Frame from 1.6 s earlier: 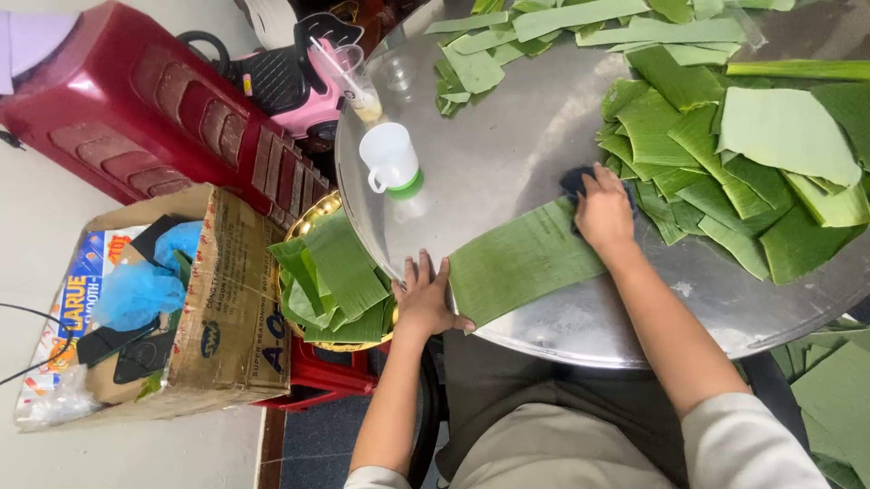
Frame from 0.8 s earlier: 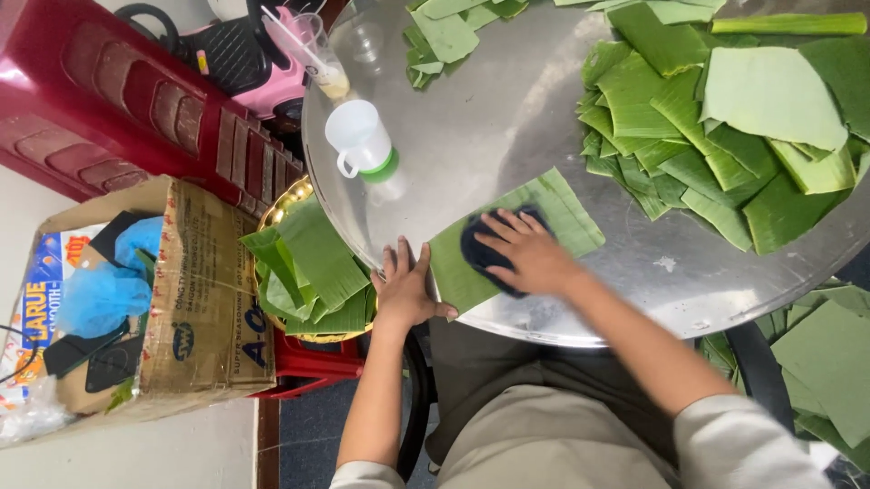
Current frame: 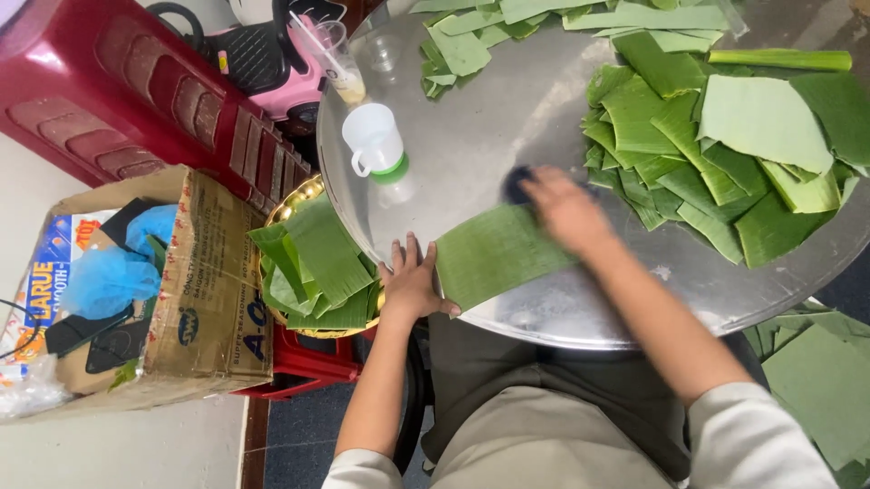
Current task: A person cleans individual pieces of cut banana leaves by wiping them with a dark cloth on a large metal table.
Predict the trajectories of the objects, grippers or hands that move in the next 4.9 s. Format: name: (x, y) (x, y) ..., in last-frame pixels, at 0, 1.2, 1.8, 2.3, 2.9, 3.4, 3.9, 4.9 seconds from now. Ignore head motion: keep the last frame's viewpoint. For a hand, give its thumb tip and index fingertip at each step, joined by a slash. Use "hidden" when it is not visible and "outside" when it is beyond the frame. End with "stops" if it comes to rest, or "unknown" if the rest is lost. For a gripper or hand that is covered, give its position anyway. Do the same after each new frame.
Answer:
dark blue cloth: (525, 187) (605, 287) (661, 302) (689, 313) (670, 315) (690, 335) (709, 351) (507, 238)
long rectangular banana leaf piece: (503, 254) (518, 250) (504, 244) (453, 195) (312, 272) (318, 266) stops
tapered banana leaf piece: (636, 115) (636, 115) (636, 115) (636, 115) (636, 115) (636, 115) (628, 115) (569, 255)
left hand: (460, 316)/(433, 246) (461, 315)/(434, 249) (547, 271)/(549, 250) (414, 211)/(414, 209) (273, 272)/(231, 289) (586, 214)/(602, 198) (604, 157)/(611, 152) (515, 321)/(513, 298)
right hand: (544, 206)/(525, 183) (606, 291)/(587, 282) (633, 286)/(632, 273) (646, 312)/(640, 296) (640, 316)/(634, 299) (662, 321)/(662, 303) (686, 336)/(688, 316) (492, 255)/(486, 234)

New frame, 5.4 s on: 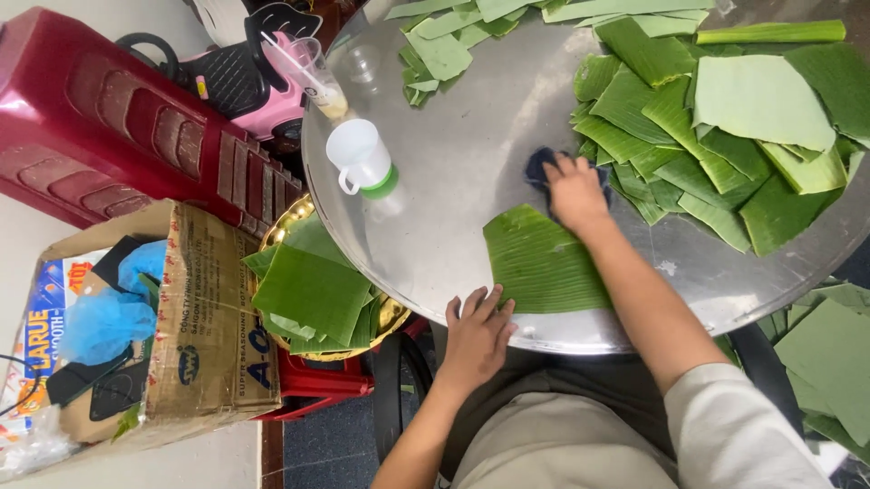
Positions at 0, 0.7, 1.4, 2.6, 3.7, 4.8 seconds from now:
dark blue cloth: (555, 174) (504, 286) (552, 328) (532, 278) (553, 242) (499, 259)
tapered banana leaf piece: (541, 265) (559, 255) (549, 262) (551, 259) (513, 278) (521, 261)
left hand: (514, 326)/(512, 306) (507, 321)/(497, 242) (517, 322)/(502, 265) (513, 327)/(500, 267) (470, 254)/(473, 240) (474, 292)/(463, 239)
right hand: (551, 186)/(548, 168) (499, 295)/(486, 279) (537, 325)/(540, 326) (546, 310)/(529, 288) (556, 256)/(543, 236) (508, 284)/(481, 284)

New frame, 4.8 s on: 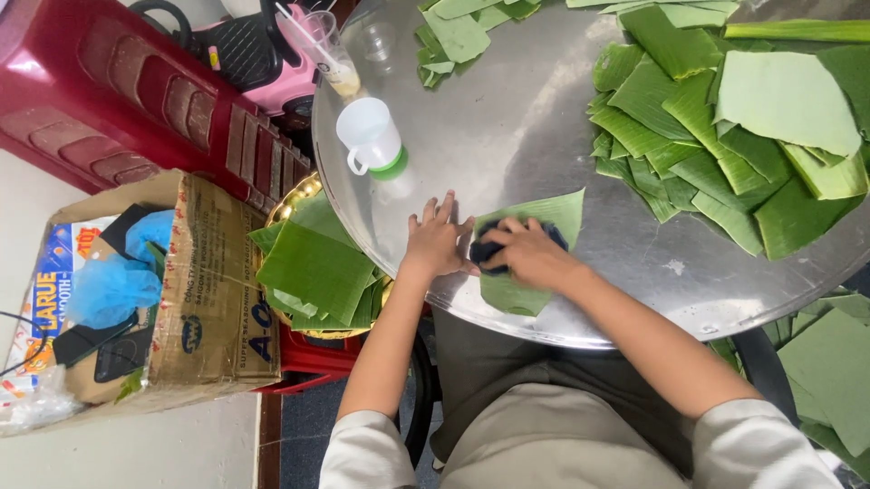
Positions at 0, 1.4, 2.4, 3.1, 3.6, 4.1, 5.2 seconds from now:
dark blue cloth: (508, 244) (541, 310) (534, 239) (486, 236) (555, 164) (506, 193) (479, 226)
tapered banana leaf piece: (530, 247) (533, 245) (513, 243) (529, 233) (520, 247) (512, 264) (530, 235)
left hand: (481, 276)/(473, 223) (496, 296)/(489, 250) (518, 314)/(478, 264) stops
right hand: (516, 270)/(488, 269) (537, 333)/(514, 327) (538, 264)/(531, 249) (485, 258)/(473, 243) (547, 178)/(543, 168) (491, 215)/(489, 207) (471, 253)/(464, 242)

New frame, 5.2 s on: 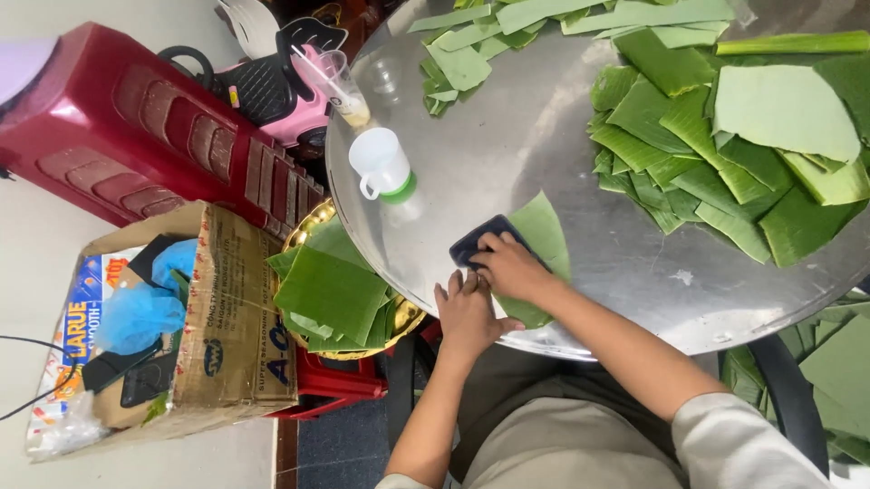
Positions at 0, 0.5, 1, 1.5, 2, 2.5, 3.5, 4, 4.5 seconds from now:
dark blue cloth: (487, 244) (512, 258) (556, 314) (511, 268) (559, 296) (517, 216) (631, 275) (629, 275) (628, 286)
tapered banana leaf piece: (536, 251) (534, 242) (529, 256) (531, 244) (525, 258) (519, 272) (521, 269) (324, 288) (332, 287)
left hand: (523, 327)/(484, 278) (520, 326)/(483, 279) (511, 324)/(486, 284) (507, 318)/(481, 280) (512, 319)/(494, 304) (514, 326)/(483, 280) (456, 278)/(463, 279) (311, 312)/(317, 323) (581, 215)/(581, 214)
right hand: (480, 271)/(473, 261) (495, 291)/(491, 279) (542, 349)/(540, 346) (495, 294)/(486, 280) (554, 308)/(542, 306) (509, 223)/(508, 208) (645, 287)/(642, 271) (639, 292)/(636, 279) (633, 305)/(634, 295)

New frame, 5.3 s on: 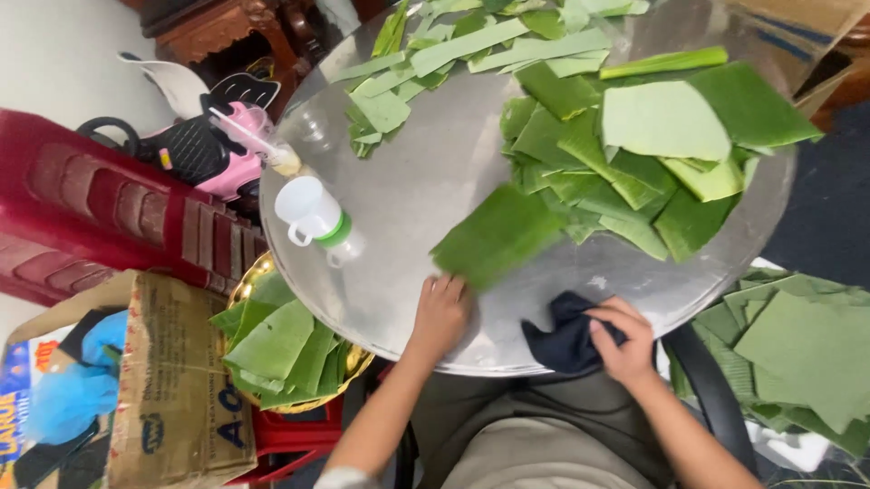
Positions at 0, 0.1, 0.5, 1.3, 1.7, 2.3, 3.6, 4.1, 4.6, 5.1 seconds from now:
dark blue cloth: (568, 336) (570, 332) (412, 294) (433, 277) (437, 315) (548, 262) (442, 275) (441, 276) (492, 271) (590, 285)
small rectangular banana leaf piece: (496, 238) (480, 260) (470, 268) (468, 273) (459, 273) (459, 280) (464, 279) (463, 279) (457, 284) (456, 237)
left hand: (465, 296)/(467, 298) (455, 320)/(456, 320) (451, 367)/(444, 350) (446, 366)/(443, 348) (446, 368)/(443, 352) (451, 344)/(446, 340) (456, 358)/(433, 358) (442, 347)/(439, 346) (426, 305)/(411, 293) (455, 279)/(465, 278)
right hand: (591, 319)/(584, 314) (581, 312)/(574, 305) (408, 321)/(395, 310) (432, 305)/(416, 298) (450, 362)/(421, 339) (550, 273)/(541, 266) (444, 292)/(436, 288) (443, 291)/(436, 287) (504, 266)/(496, 259) (630, 257)/(617, 245)

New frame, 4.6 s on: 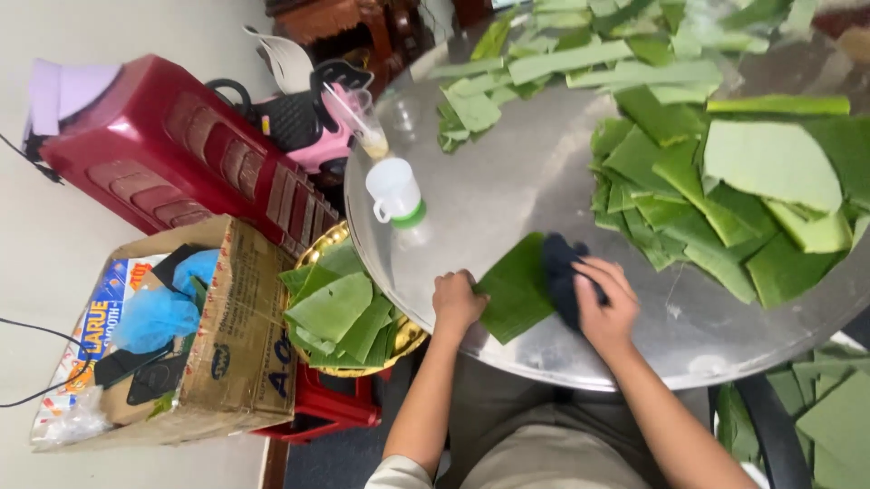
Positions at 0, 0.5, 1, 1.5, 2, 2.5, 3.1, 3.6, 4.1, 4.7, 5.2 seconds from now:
dark blue cloth: (567, 277) (668, 310) (484, 291) (486, 285) (495, 273) (497, 289) (507, 309) (511, 330) (525, 326) (504, 294) (566, 253)
small rectangular banana leaf piece: (518, 288) (534, 239) (563, 287) (557, 293) (557, 292) (564, 293) (556, 301) (555, 303) (556, 301) (561, 298) (532, 309)
left hand: (485, 301)/(471, 287) (529, 277)/(540, 278) (486, 332)/(470, 303) (493, 335)/(468, 284) (496, 336)/(484, 295) (476, 309)/(488, 301) (486, 326)/(486, 302) (486, 328)/(485, 301) (506, 348)/(492, 304) (506, 356)/(485, 310) (517, 353)/(487, 305)
right hand: (580, 275)/(573, 267) (719, 289)/(706, 276) (487, 310)/(479, 288) (482, 296)/(494, 279) (489, 287)/(502, 266) (494, 311)/(498, 281) (508, 329)/(506, 307) (513, 355)/(514, 331) (533, 343)/(526, 315) (502, 335)/(494, 309) (550, 278)/(547, 261)

